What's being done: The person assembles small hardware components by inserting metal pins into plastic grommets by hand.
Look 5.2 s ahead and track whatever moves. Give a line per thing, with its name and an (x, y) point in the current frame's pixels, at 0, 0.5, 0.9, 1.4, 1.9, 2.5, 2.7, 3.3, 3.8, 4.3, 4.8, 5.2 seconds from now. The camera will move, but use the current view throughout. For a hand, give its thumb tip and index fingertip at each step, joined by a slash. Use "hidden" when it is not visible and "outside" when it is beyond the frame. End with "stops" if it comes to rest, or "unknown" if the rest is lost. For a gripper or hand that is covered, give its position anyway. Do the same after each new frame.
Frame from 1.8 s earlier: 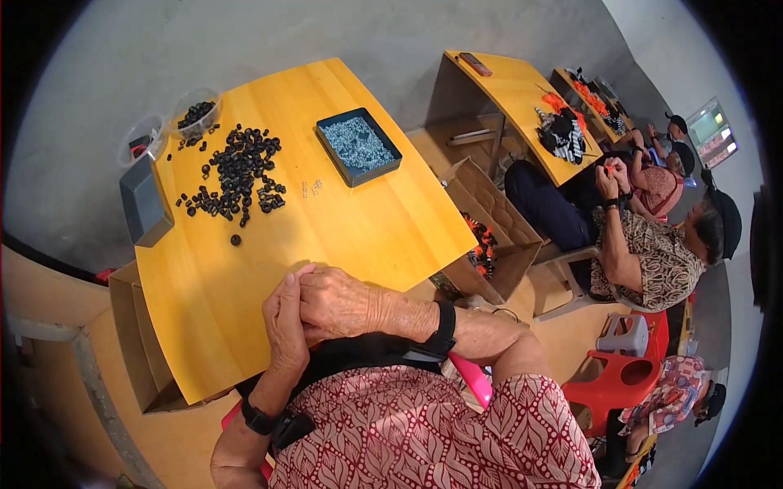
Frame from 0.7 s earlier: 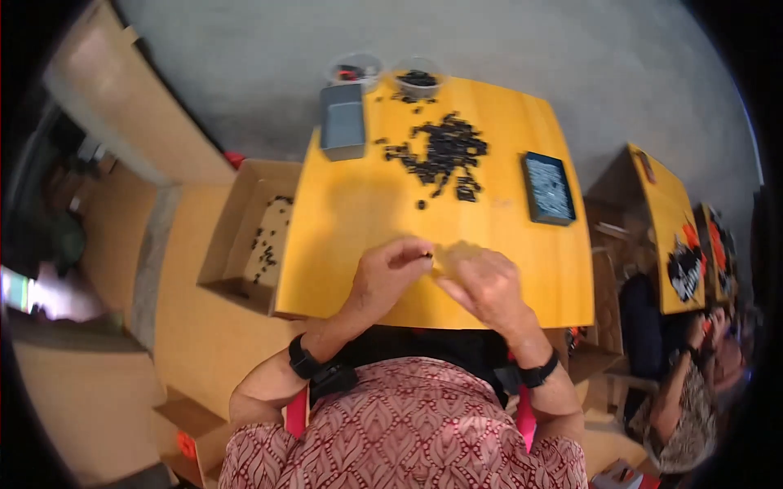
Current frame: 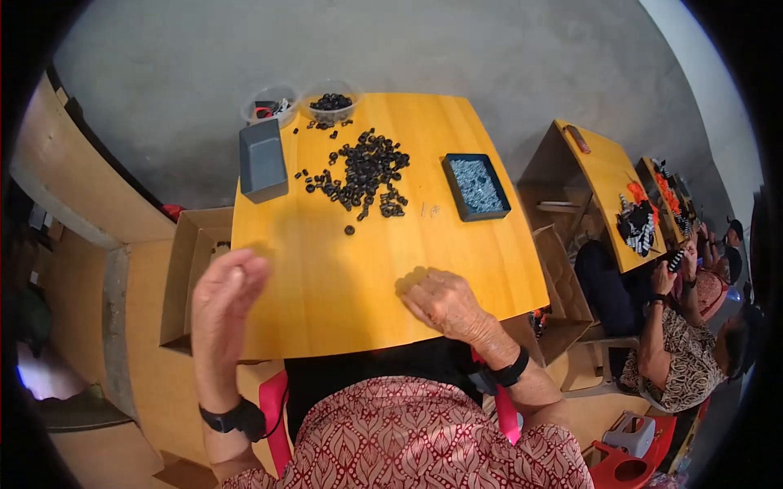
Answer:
black plastic ring grommet: (349, 230) (349, 230) (349, 230) hidden hidden hidden hidden (345, 272) stops
left hand: (233, 271)/(245, 253) (359, 282)/(368, 276) (358, 286)/(366, 278) (358, 286)/(366, 277) (354, 282)/(358, 275) (364, 293)/(366, 282) (359, 288)/(361, 277) (339, 274)/(342, 263) (332, 272)/(337, 264) (337, 276)/(339, 266) stops
right hand: (411, 299)/(411, 292) (422, 283)/(424, 266) (430, 206)/(428, 193) (354, 239)/(353, 229) (368, 296)/(368, 288) (373, 298)/(368, 285) (371, 292)/(368, 283) (367, 241)/(367, 233) (360, 232)/(363, 227) (420, 209)/(422, 204) (426, 213)/(424, 206) (438, 206)/(439, 203)

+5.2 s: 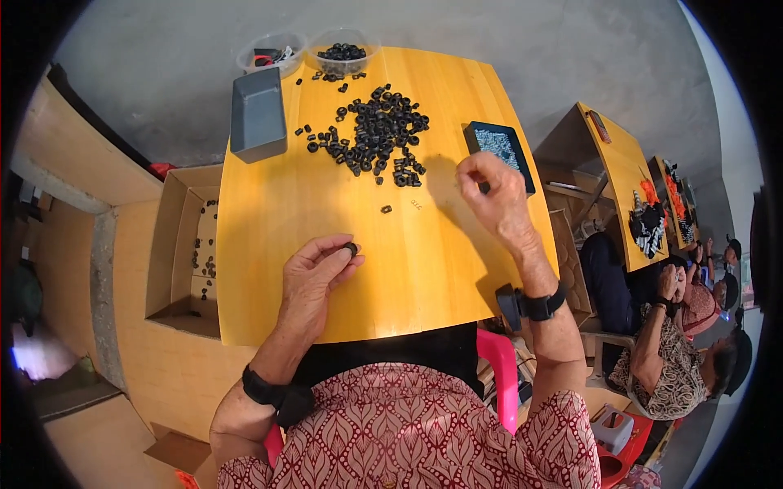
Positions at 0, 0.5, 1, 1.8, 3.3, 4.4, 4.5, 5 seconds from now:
black plastic ring grommet: (350, 249) (354, 250) (371, 253) (352, 250) (348, 259) (384, 244) (391, 242) (412, 249)
small metal spring pin: hidden hidden (380, 267) (364, 265) (357, 271) (396, 253) (417, 239) (422, 244)
left hand: (347, 250)/(351, 238) (352, 254)/(353, 239) (372, 264)/(367, 244) (355, 262)/(350, 242) (350, 268)/(346, 248) (385, 254)/(383, 234) (394, 254)/(392, 233) (408, 255)/(407, 240)
right hand: (463, 181)/(465, 177) (424, 229)/(419, 220) (384, 271)/(376, 245) (480, 94)/(486, 100) (434, 133)/(436, 133) (408, 260)/(407, 247) (420, 248)/(419, 239) (427, 250)/(425, 241)

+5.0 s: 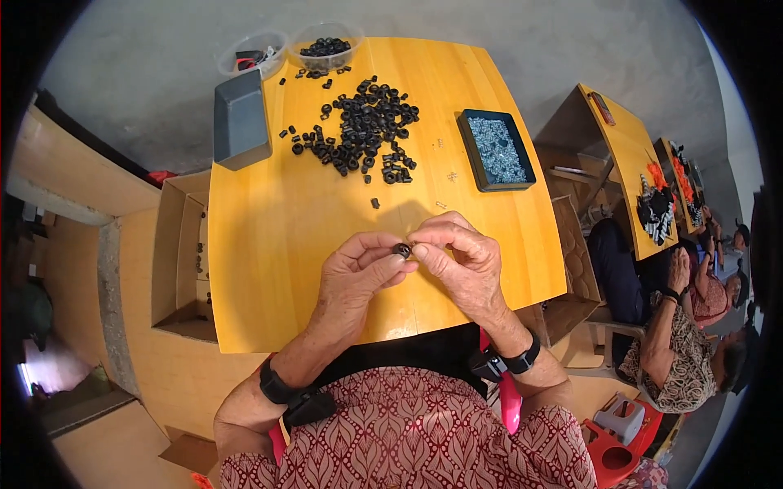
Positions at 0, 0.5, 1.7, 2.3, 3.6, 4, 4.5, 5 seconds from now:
black plastic ring grommet: (401, 251) (397, 252) (350, 239) (354, 218) (372, 231) (376, 233) (381, 236) (387, 240)
small black plastic plug: (374, 203) (374, 203) hidden hidden (388, 242) (390, 248) (398, 242) (404, 249)
left hand: (396, 257)/(395, 241) (393, 260)/(392, 244) (350, 242)/(349, 229) (354, 230)/(348, 209) (374, 243)/(368, 226) (378, 247)/(373, 228) unknown
right hand: (416, 252)/(413, 242) (409, 260)/(408, 246) (376, 229)/(373, 224) (377, 225)/(377, 214) (392, 251)/(394, 238) (398, 250)/(397, 239) (398, 252)/(402, 241) (410, 256)/(412, 244)

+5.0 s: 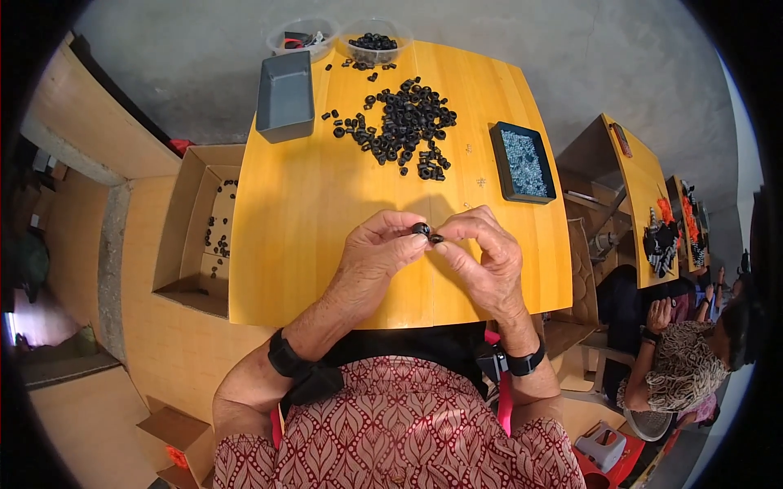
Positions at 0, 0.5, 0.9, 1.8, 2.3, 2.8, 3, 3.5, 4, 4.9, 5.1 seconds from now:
black plastic ring grommet: (420, 229) (430, 237) (430, 239) (434, 249) (433, 250) (434, 250) (435, 250) (433, 252) (439, 256) (445, 263) (445, 261)
small black plastic plug: (437, 238) (443, 235) (441, 239) (438, 241) (437, 242) (437, 242) (439, 243) (442, 248) (446, 253) (459, 259) (459, 257)
left hand: (417, 241)/(418, 222) (427, 245)/(432, 229) (427, 250)/(431, 232) (427, 248)/(432, 241) (424, 249)/(434, 246) (427, 247)/(435, 243) (426, 250)/(433, 243) (427, 259)/(431, 246) (431, 264)/(437, 251) (439, 267)/(448, 257) (439, 267)/(446, 254)
right hand: (440, 246)/(444, 235) (450, 243)/(449, 229) (446, 245)/(445, 231) (438, 260)/(439, 237) (431, 266)/(439, 230) (431, 260)/(439, 230) (434, 262)/(442, 232) (434, 263)/(442, 238) (449, 265)/(452, 245) (465, 266)/(462, 251) (464, 266)/(469, 255)

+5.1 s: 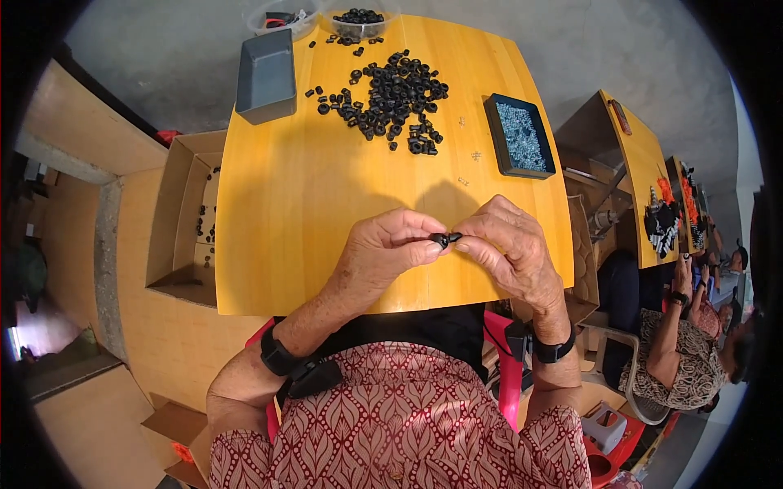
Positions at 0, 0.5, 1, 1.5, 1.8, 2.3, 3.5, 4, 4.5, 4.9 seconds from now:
black plastic ring grommet: (439, 240) (433, 234) (434, 230) (430, 231) (428, 227) (432, 236) (433, 235) (431, 236) (429, 232) (407, 214)
small black plastic plug: (454, 236) (445, 233) (450, 226) (439, 228) (436, 226) hidden (436, 226) (436, 224) (436, 222) (414, 213)
left hand: (433, 247)/(441, 232) (428, 242)/(435, 229) (429, 237)/(434, 222) (427, 240)/(432, 225) (424, 236)/(430, 222) (424, 233)/(428, 227) (425, 229)/(431, 229) (422, 238)/(422, 232) (423, 232)/(430, 232) (399, 208)/(405, 208)
right hand: (460, 245)/(465, 233) (452, 243)/(458, 232) (454, 236)/(461, 224) (447, 237)/(455, 229) (440, 240)/(446, 219) (434, 247)/(441, 224) (430, 244)/(442, 221) (429, 245)/(444, 240) (427, 245)/(438, 209) (462, 212)/(463, 197)

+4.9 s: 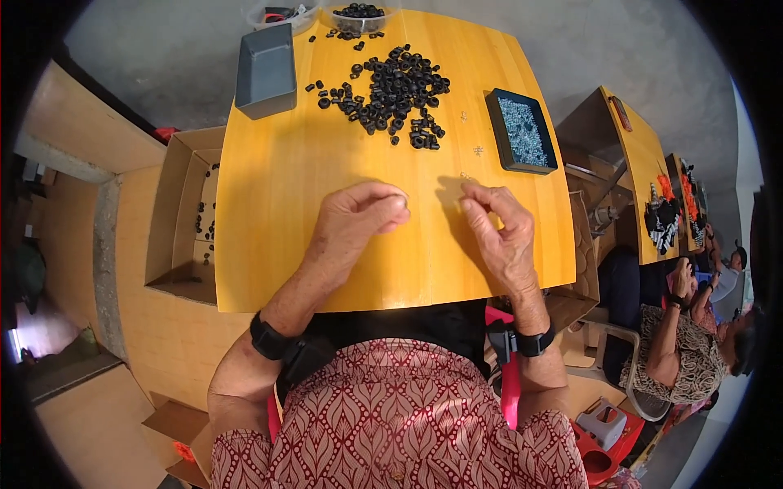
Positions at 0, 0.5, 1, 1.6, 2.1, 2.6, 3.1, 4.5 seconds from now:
black plastic ring grommet: (411, 210) (384, 188) (324, 148) (367, 164) (426, 212) (426, 212) (433, 218) hidden
small black plastic plug: (418, 208) (390, 196) (363, 185) (398, 171) (441, 201) (440, 206) (441, 208) hidden
left hand: (402, 204)/(408, 204) (380, 187)/(385, 183) (316, 147)/(322, 141) (362, 169)/(364, 156) (421, 220)/(430, 203) (420, 216)/(431, 204) (427, 221)/(436, 210) (424, 228)/(434, 227)
right hand: (465, 208)/(467, 193) (512, 132)/(513, 123) (445, 162)/(447, 154) (407, 180)/(404, 174) (449, 207)/(443, 197) (448, 212)/(445, 202) (447, 216)/(447, 206) (428, 247)/(436, 220)

